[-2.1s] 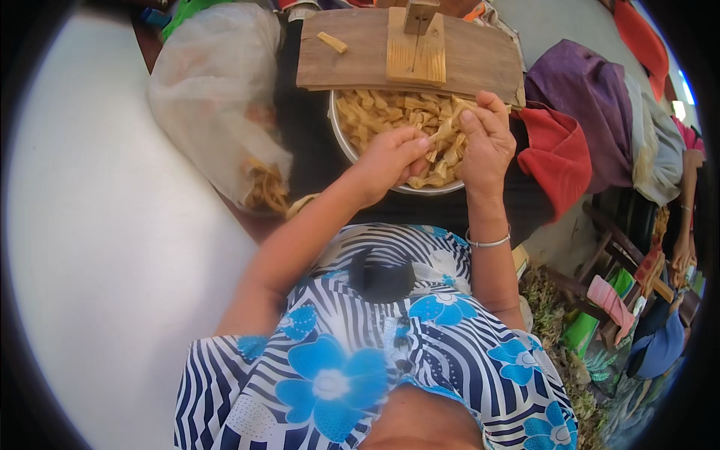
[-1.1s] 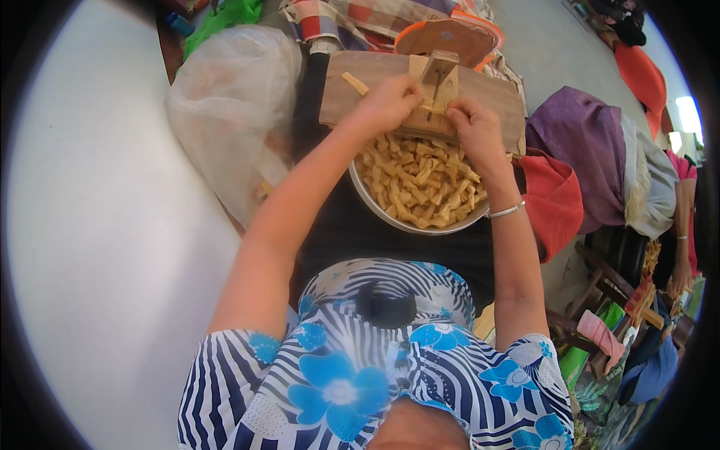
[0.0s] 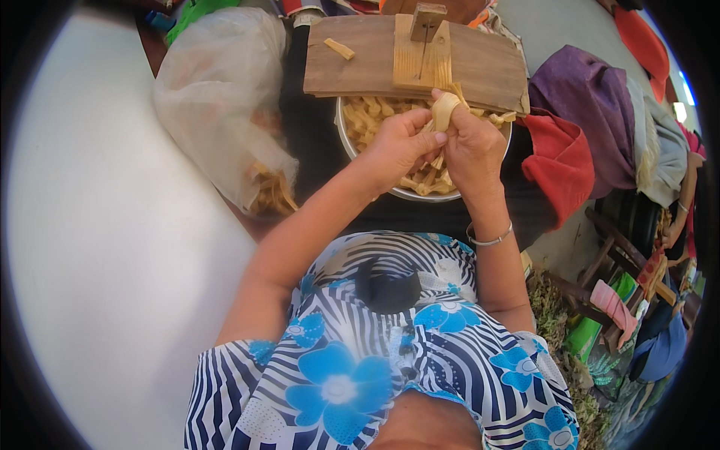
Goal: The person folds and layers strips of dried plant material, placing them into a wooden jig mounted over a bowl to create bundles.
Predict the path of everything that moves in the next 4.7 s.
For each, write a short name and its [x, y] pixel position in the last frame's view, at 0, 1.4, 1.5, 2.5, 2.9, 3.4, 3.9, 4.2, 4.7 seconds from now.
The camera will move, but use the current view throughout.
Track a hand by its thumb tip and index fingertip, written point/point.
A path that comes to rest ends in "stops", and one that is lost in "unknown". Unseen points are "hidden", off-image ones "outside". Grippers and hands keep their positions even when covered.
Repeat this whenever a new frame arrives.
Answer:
long tan dried strip: [443, 112] [423, 140] [422, 137] [400, 64] [405, 129] [449, 117] [434, 162] [431, 144] [419, 131]
left hand: [444, 129]/[446, 137] [406, 160]/[401, 160] [401, 152]/[397, 151] [389, 60]/[381, 61] [407, 108]/[389, 112] [449, 145]/[457, 130] [412, 167]/[424, 148] [435, 152]/[436, 132] [398, 152]/[394, 156]
right hand: [446, 116]/[439, 95] [461, 119]/[456, 101] [476, 113]/[475, 94] [457, 67]/[458, 63] [414, 137]/[416, 150] [446, 121]/[443, 96] [427, 153]/[411, 162] [427, 144]/[417, 138] [462, 109]/[453, 101]

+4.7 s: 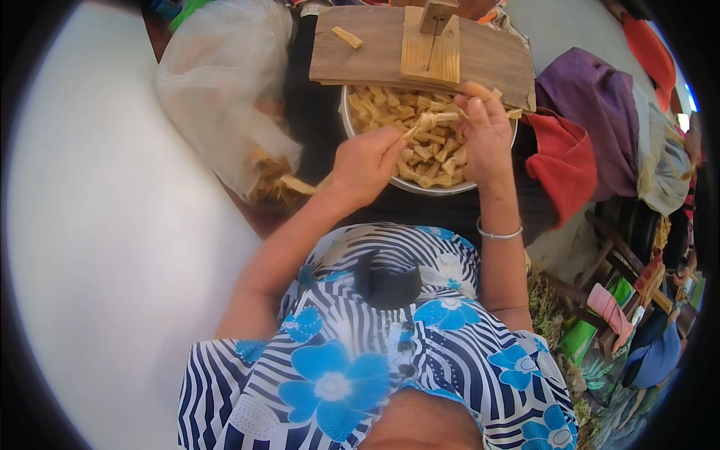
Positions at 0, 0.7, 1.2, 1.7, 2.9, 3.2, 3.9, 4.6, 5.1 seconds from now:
long tan dried strip: [424, 123] [429, 54] [428, 97] [453, 113] [429, 159] [435, 145] [445, 131] [435, 105] [429, 53]
left hand: [402, 143]/[397, 147] [411, 46]/[409, 50] [434, 90]/[433, 97] [445, 129]/[454, 137] [414, 156]/[432, 145] [426, 157]/[441, 128] [448, 132]/[450, 121] [421, 117]/[418, 111] [409, 47]/[410, 51]
right hand: [467, 102]/[459, 94] [455, 49]/[454, 53] [431, 75]/[435, 80] [449, 113]/[439, 91] [427, 158]/[418, 159] [434, 147]/[427, 141] [448, 143]/[446, 140] [477, 94]/[486, 70] [460, 60]/[454, 60]

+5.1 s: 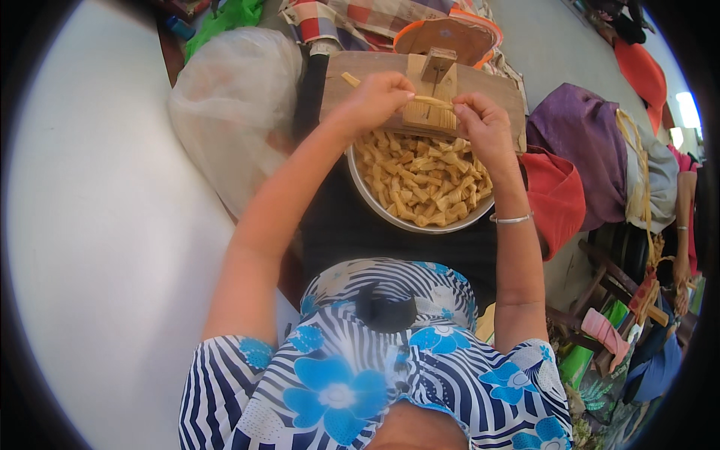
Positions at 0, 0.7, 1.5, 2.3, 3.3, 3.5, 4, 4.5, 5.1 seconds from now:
long tan dried strip: [430, 101] [433, 153] [539, 162] [453, 175] [457, 171] [447, 162] [359, 143] [353, 168] [447, 157]
left hand: [412, 96]/[413, 99] [431, 164]/[423, 171] [530, 194]/[543, 159] [450, 185]/[461, 160] [444, 185]/[447, 185] [432, 175]/[435, 169] [441, 169]/[450, 155] [445, 184]/[446, 177] [440, 151]/[439, 158]
right hand: [457, 108]/[452, 108] [440, 140]/[447, 145] [539, 154]/[539, 132] [448, 175]/[440, 169] [478, 145]/[472, 145] [488, 145]/[480, 137] [465, 162]/[468, 150] [464, 163]/[454, 148] [459, 161]/[454, 152]

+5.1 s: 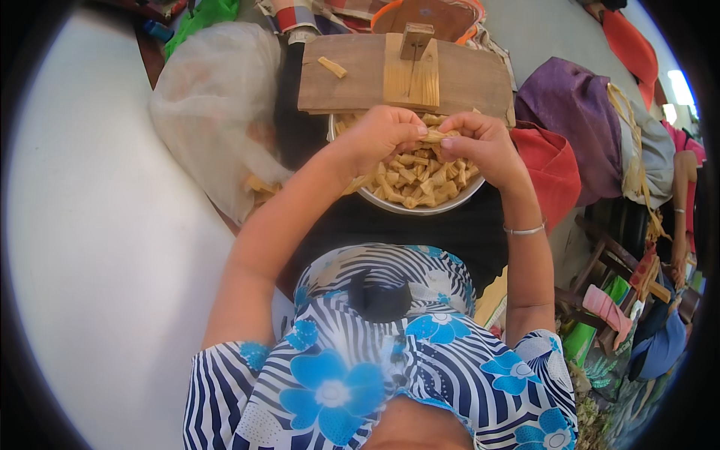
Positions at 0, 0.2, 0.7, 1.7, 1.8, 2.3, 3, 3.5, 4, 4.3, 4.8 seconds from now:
long tan dried strip: [433, 135] [419, 103] [396, 78] [403, 195] [393, 200] [451, 174] [444, 140] [428, 143] [416, 82] [386, 74] [410, 159]
small tan knotted piece: hidden hidden hidden hidden hidden hidden hidden hidden hidden [419, 94] [435, 104]
left hand: [425, 129]/[425, 136] [401, 96]/[402, 102] [387, 69]/[381, 70] [633, 242]/[624, 245] [608, 257]/[614, 241] [433, 184]/[441, 169] [439, 140]/[437, 145] [410, 152]/[405, 147] [399, 79]/[397, 80] [381, 69]/[376, 71] [402, 144]/[403, 152]
right hand: [446, 138]/[441, 129] [449, 107]/[443, 103] [438, 88]/[437, 84] [626, 309]/[643, 284] [629, 240]/[646, 215] [454, 175]/[453, 168] [447, 152]/[447, 146] [463, 116]/[455, 107] [440, 85]/[436, 84] [431, 95]/[433, 89] [430, 159]/[438, 169]

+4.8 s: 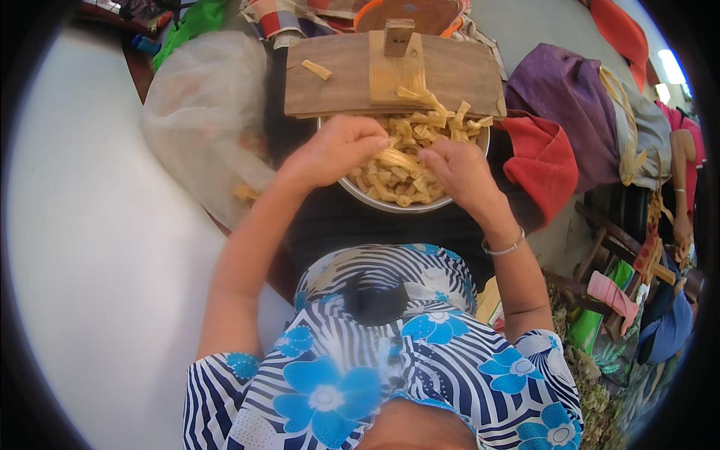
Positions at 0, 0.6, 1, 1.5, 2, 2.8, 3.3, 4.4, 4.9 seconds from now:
long tan dried strip: [399, 159] [509, 155] [441, 167] [443, 143] [415, 151] [374, 76] [408, 150] [418, 177] [426, 151]
left hand: [390, 144]/[392, 152] [497, 185]/[494, 186] [421, 169]/[440, 152] [438, 151]/[435, 151] [395, 165]/[391, 164] [368, 71]/[364, 71] [404, 126]/[394, 134] [410, 186]/[419, 163] [411, 153]/[415, 160]
right hand: [420, 157]/[429, 166] [503, 154]/[507, 132] [436, 164]/[425, 170] [444, 154]/[441, 147] [458, 124]/[458, 107] [425, 86]/[425, 83] [419, 141]/[424, 151] [414, 172]/[402, 180] [440, 134]/[440, 128]

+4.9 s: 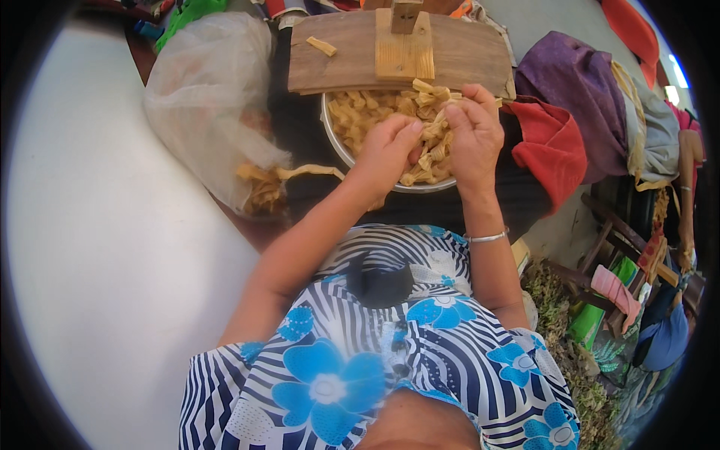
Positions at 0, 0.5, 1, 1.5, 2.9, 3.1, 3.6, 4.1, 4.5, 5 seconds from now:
long tan dried strip: [434, 128] [431, 99] [431, 115] [424, 127] [402, 51] [377, 50] [395, 135] [447, 105] [436, 135] [434, 119]
small tan knotted piece: hidden hidden hidden hidden hidden [417, 70] [425, 87] stops
left hand: [418, 129]/[422, 137] [405, 116]/[408, 106] [419, 132]/[419, 125] [415, 127]/[413, 137] [385, 44]/[383, 48] [371, 47]/[366, 48] [393, 93]/[386, 107] [443, 135]/[453, 125] [423, 144]/[432, 123] [431, 118]/[433, 116]
right hand: [449, 111]/[449, 105] [456, 93]/[457, 80] [435, 118]/[429, 106] [443, 126]/[431, 105] [428, 60]/[425, 57] [433, 74]/[430, 67] [415, 139]/[417, 147] [445, 108]/[441, 89] [433, 129]/[415, 136] [436, 130]/[433, 122]

